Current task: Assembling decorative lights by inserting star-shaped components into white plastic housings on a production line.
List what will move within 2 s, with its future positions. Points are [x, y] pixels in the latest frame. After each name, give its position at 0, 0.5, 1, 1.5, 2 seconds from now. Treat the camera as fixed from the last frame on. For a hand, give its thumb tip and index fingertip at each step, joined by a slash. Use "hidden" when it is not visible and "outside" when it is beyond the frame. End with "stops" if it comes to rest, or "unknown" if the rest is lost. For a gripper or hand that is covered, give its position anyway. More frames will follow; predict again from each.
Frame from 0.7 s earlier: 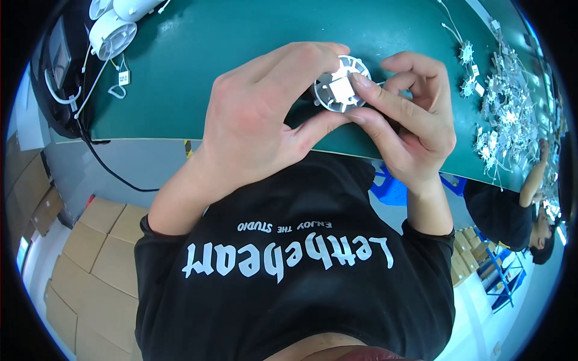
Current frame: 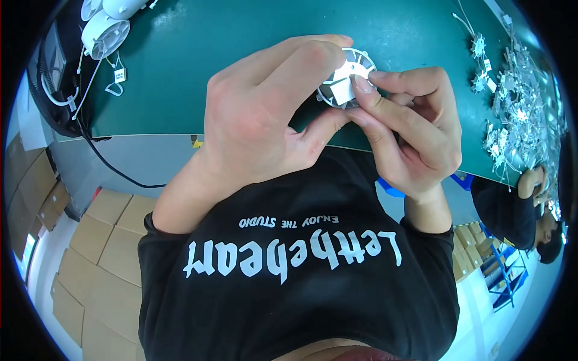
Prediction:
white plastic housing with star insert: [347, 79] [342, 75] [372, 91] [369, 70] hidden
left hand: [342, 100]/[338, 60] [339, 100]/[330, 58] [377, 143]/[374, 48] [373, 114]/[348, 38] [323, 99]/[333, 28]
right hand: [356, 108]/[356, 83] [381, 81]/[383, 72] [391, 118]/[378, 44] [387, 100]/[383, 41] unknown

